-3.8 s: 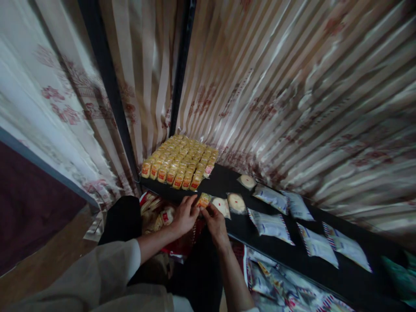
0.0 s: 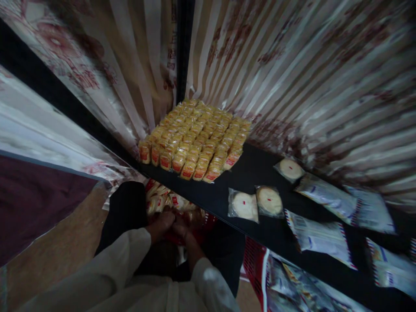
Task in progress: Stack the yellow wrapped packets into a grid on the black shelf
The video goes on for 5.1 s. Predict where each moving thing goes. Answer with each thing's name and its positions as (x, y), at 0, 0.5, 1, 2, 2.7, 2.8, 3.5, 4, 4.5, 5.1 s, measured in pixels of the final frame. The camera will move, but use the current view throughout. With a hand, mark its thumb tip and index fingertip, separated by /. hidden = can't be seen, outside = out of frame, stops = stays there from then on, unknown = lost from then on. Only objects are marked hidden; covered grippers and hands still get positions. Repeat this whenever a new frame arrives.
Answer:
yellow wrapped packet: hidden hidden (186, 217) (195, 217) (215, 211) (220, 209) (232, 163) (230, 163) stops
right hand: (163, 218)/(164, 214) (170, 209)/(170, 207) (181, 218)/(181, 213) (210, 228)/(207, 217) (219, 222)/(221, 206) (225, 215)/(224, 202) (235, 168)/(233, 165) (238, 168)/(235, 162) (252, 157)/(239, 150) (259, 149)/(244, 144)

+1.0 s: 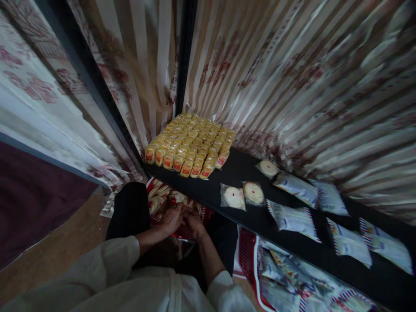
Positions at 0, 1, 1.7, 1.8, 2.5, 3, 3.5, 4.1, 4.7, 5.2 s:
yellow wrapped packet: (185, 212) (194, 205) (210, 198) (214, 197) (222, 162) (221, 162) (222, 161) stops
right hand: (181, 212)/(181, 208) (207, 208)/(204, 202) (214, 203)/(214, 192) (218, 197)/(217, 189) (224, 165)/(223, 164) (227, 164)/(225, 161) (237, 156)/(228, 152) (242, 150)/(231, 147) (242, 147)/(233, 143) (242, 145)/(232, 138)

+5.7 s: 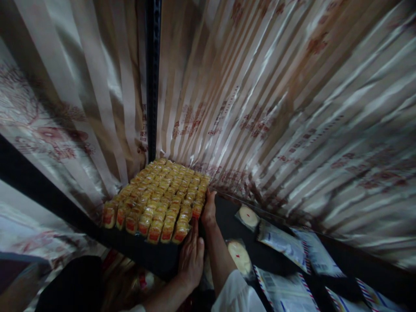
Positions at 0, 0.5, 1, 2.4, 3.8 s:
left hand: (199, 240)/(199, 225) (199, 240)/(197, 227) (197, 245)/(196, 224) outside unknown
right hand: (214, 191)/(203, 184) (214, 187)/(203, 180) (205, 216)/(205, 214) outside outside

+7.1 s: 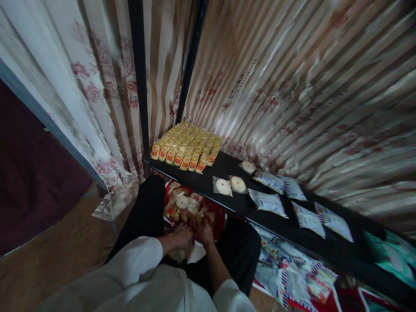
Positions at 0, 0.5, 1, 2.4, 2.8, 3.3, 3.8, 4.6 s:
yellow wrapped packet: hidden (198, 212) (194, 208) (211, 187) (211, 186) (216, 164) (212, 162) (210, 162)
left hand: (192, 244)/(191, 239) (189, 239)/(191, 240) (185, 201)/(189, 207) (208, 182)/(206, 176) (213, 181)/(216, 173) (218, 179)/(221, 172) (219, 171)/(216, 164) (216, 169)/(215, 165)

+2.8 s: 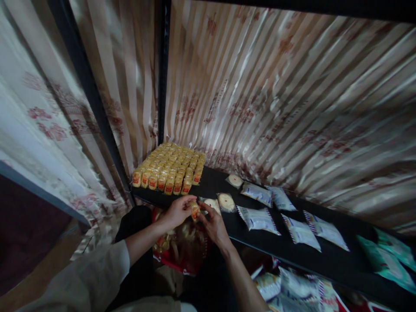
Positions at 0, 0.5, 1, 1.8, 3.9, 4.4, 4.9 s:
yellow wrapped packet: (195, 211) (200, 184) (196, 181) stops
left hand: (194, 208)/(197, 198) (201, 204)/(204, 195) (202, 194)/(199, 186) (199, 192)/(198, 186) unknown
right hand: (198, 213)/(198, 203) (203, 187)/(202, 184) (199, 184)/(198, 182) (201, 187)/(200, 182) unknown

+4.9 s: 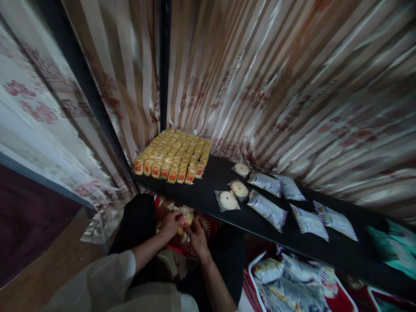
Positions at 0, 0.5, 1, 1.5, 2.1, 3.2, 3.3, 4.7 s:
yellow wrapped packet: (186, 221) (193, 221) (186, 232) (185, 237) (188, 235) (204, 179) (203, 176) (199, 172)
left hand: (184, 216)/(185, 219) (187, 220)/(189, 220) (181, 230)/(183, 230) (181, 237)/(181, 239) (182, 235)/(184, 235) (199, 195)/(202, 189) (202, 192)/(203, 184) (201, 186)/(199, 180)
right hand: (185, 223)/(185, 218) (194, 225)/(195, 218) (187, 237)/(189, 231) (186, 241)/(186, 235) (187, 244)/(189, 236) (204, 184)/(207, 178) (204, 181)/(206, 175) (203, 173)/(205, 171)

